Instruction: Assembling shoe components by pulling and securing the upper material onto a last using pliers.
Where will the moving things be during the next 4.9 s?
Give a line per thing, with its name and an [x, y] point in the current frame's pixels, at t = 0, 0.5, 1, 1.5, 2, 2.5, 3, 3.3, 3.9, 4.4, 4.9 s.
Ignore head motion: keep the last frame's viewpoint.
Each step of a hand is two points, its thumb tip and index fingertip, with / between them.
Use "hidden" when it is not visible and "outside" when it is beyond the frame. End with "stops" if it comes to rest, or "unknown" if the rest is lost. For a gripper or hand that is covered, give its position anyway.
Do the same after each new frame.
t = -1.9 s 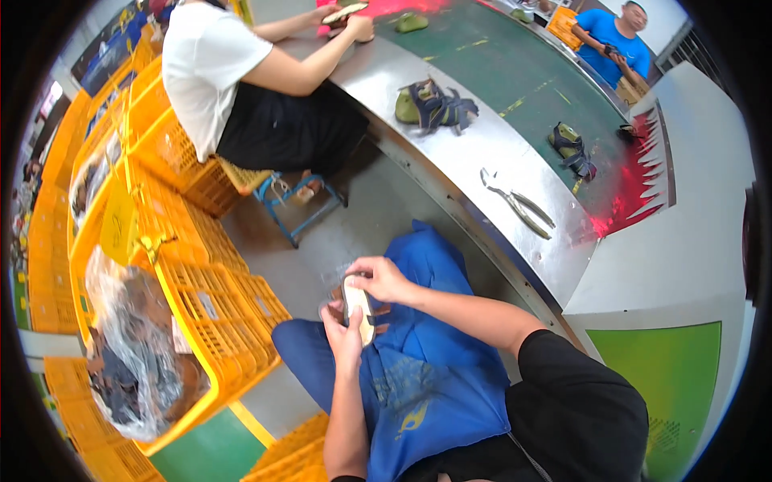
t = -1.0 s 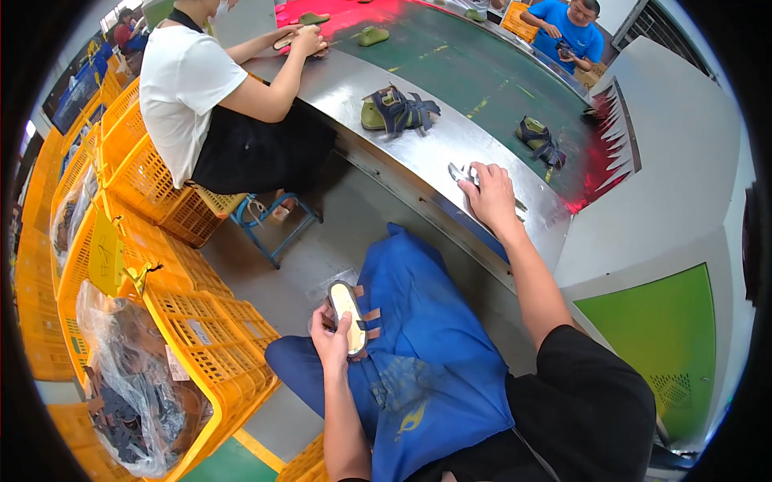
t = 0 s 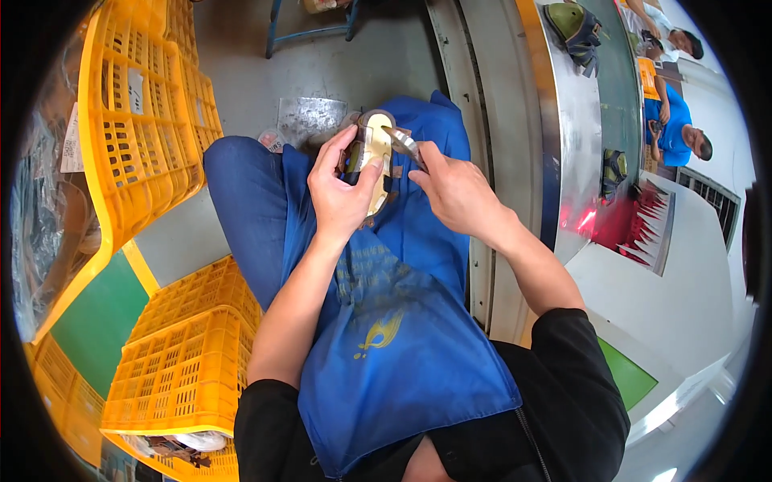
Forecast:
metal lasting pliers: [408, 145] [395, 152] [399, 151] [392, 125] [452, 136] [419, 160] [421, 149] [419, 151] [430, 129] [516, 94] [575, 147]
navy sandal on green last: [375, 163] [377, 161] [375, 159] [375, 154] [393, 145] [399, 130] [393, 134] [395, 134] [396, 135] [399, 120] [386, 112]
left hand: [376, 161]/[355, 130] [375, 162]/[357, 127] [376, 160]/[357, 129] [375, 158]/[355, 135] [384, 153]/[340, 112] [366, 125]/[352, 113] [366, 130]/[357, 115] [380, 149]/[364, 117] [379, 152]/[376, 122] [380, 150]/[359, 104] [374, 118]/[348, 86]
right hand: [417, 175]/[420, 158] [412, 174]/[415, 159] [416, 172]/[429, 163] [404, 154]/[388, 108] [439, 137]/[434, 131] [416, 162]/[403, 161] [418, 152]/[409, 159] [415, 160]/[416, 164] [439, 158]/[437, 127] [510, 113]/[520, 89] [556, 145]/[569, 135]

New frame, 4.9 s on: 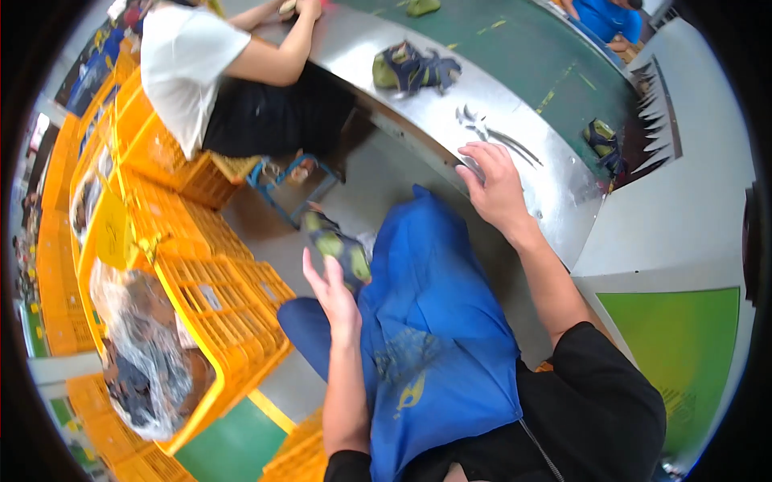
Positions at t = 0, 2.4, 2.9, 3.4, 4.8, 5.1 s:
navy sandal on green last: [338, 249] hidden [566, 102] stops
navy sandal on green last: [414, 70] [414, 70] [414, 70] [413, 70] [397, 345] [399, 347]
left hand: [333, 258]/[315, 245] [372, 286]/[376, 283] [355, 294]/[363, 301] [352, 297]/[358, 298] [356, 321]/[380, 302] [357, 324]/[383, 307]

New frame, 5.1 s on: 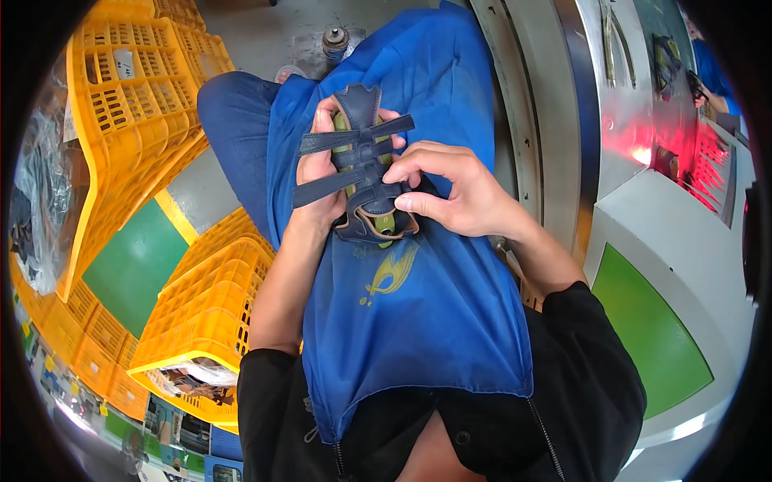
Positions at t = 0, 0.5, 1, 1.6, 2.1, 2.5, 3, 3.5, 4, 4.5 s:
metal lasting pliers: [614, 39] [614, 39] [614, 39] [614, 39] [614, 39] [614, 39] [614, 39] [614, 39] [606, 9] [582, 14]
navy sandal on green last: [364, 166] [364, 169] [343, 145] [359, 81] [387, 110] [364, 71] [337, 74] [342, 58] [344, 55] [351, 49]
left hand: [312, 109]/[360, 99] [334, 119]/[346, 109] [306, 97]/[307, 87] [296, 63]/[329, 52] [401, 154]/[375, 76] [373, 92]/[342, 56] [345, 76]/[324, 53] [343, 47]/[324, 35] [345, 49]/[319, 27] [346, 47]/[322, 26]
right hand: [403, 205]/[393, 182] [390, 201]/[377, 168] [387, 172]/[387, 156] [389, 134]/[407, 83] [410, 119]/[407, 65] [375, 46]/[370, 24] [341, 35]/[336, 23] [342, 12]/[339, 6] [597, 4]/[618, 5] outside

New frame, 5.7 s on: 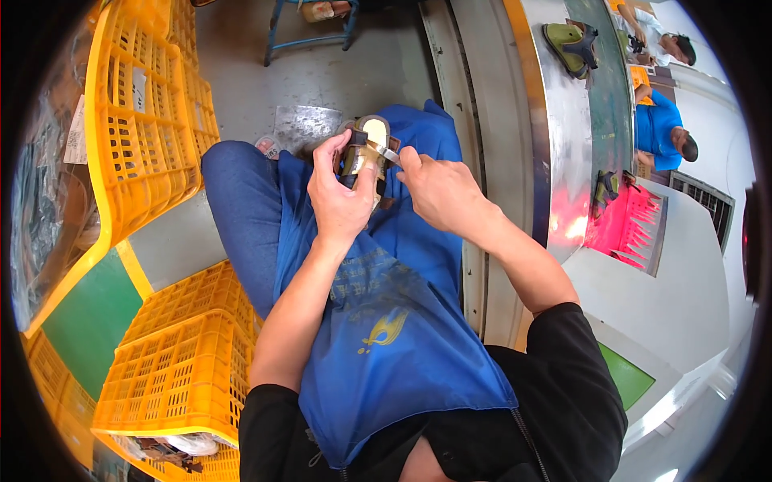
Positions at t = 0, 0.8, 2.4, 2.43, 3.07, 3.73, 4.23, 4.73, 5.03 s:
metal lasting pliers: [388, 154] [391, 152] [433, 206] [437, 199] [465, 196] [434, 177] [412, 160] [415, 154] [404, 148]
navy sandal on green last: [367, 159] [373, 146] [697, 300] [697, 300] [358, 163] [387, 130] [396, 137] stops
right hand: [406, 176]/[417, 168] [398, 160]/[391, 112] [427, 186]/[423, 182] [427, 185]/[423, 180] [460, 182]/[453, 181] [428, 183]/[417, 175] [403, 166]/[393, 163] [407, 156]/[399, 163] [404, 165]/[406, 167]

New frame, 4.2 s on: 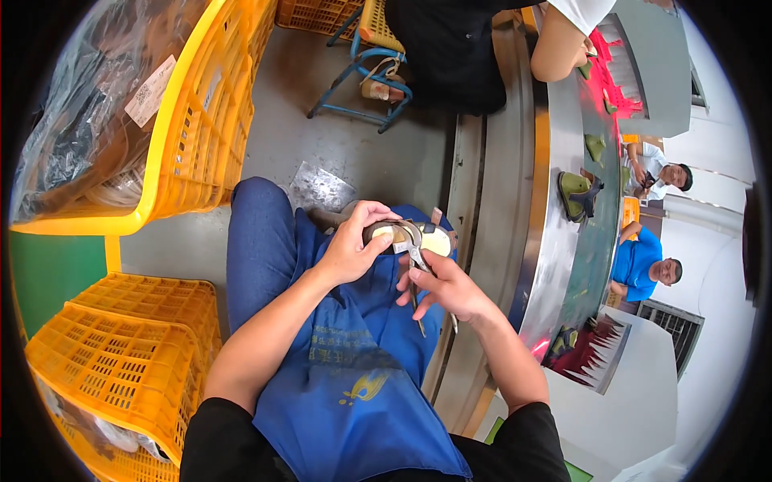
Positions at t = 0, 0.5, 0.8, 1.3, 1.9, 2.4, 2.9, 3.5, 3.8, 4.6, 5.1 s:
metal lasting pliers: [420, 265] [424, 260] [415, 252] [415, 247] [430, 249] [439, 232] [552, 280] [559, 300] stops
navy sandal on green last: [408, 239] [406, 238] [410, 240] [408, 239] [409, 240] [415, 230] [401, 228] [385, 249] [435, 267] [434, 276] [395, 310]
left hand: [389, 235]/[387, 211] [387, 236]/[384, 211] [389, 250]/[382, 221] [387, 255]/[380, 223] [390, 255]/[401, 229] [395, 251]/[392, 212] [378, 247]/[395, 208] [374, 230]/[394, 245] [426, 240]/[451, 260] [416, 237]/[444, 253] [372, 284]/[399, 310]
right hand: [412, 268]/[401, 263] [417, 261]/[407, 264] [411, 267]/[411, 268] [418, 269]/[431, 267] [435, 272]/[446, 262] [427, 252]/[432, 212] [537, 285]/[546, 283] [533, 289]/[546, 288] [477, 306]/[493, 301] [450, 314]/[464, 315] [431, 280]/[431, 264]

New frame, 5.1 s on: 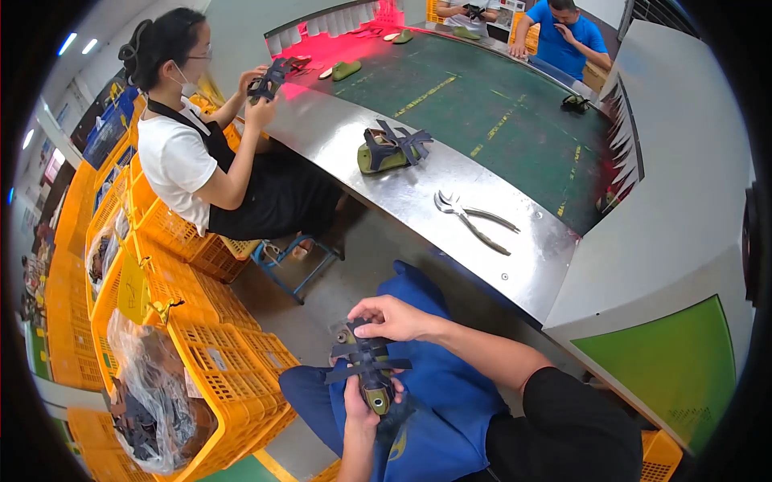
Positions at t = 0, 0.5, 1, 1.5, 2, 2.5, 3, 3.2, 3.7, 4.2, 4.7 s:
navy sandal on green last: [368, 365] [359, 373] [348, 386] [423, 117] [491, 144] [492, 146] [498, 149] stops
navy sandal on green last: [392, 149] [392, 149] [392, 149] [392, 149] [392, 149] [392, 149] [392, 149] [392, 149] [392, 148] [389, 153] [379, 359]
left hand: [347, 364]/[387, 359] [337, 376]/[361, 370] [331, 390]/[353, 382] [339, 360]/[352, 364] [348, 364]/[357, 366] [357, 358]/[360, 358] [358, 356]/[357, 351] [357, 356]/[356, 351] [359, 358]/[361, 356] [358, 355]/[359, 353] [342, 356]/[359, 343]
right hand: [357, 332]/[354, 323] [352, 352]/[347, 338] [341, 380]/[335, 360] [460, 109]/[461, 108] [510, 132]/[514, 139] [504, 133]/[519, 123] [413, 165]/[416, 153] [423, 165]/[428, 154] [420, 129]/[430, 130] [409, 133]/[418, 131] [362, 331]/[339, 302]

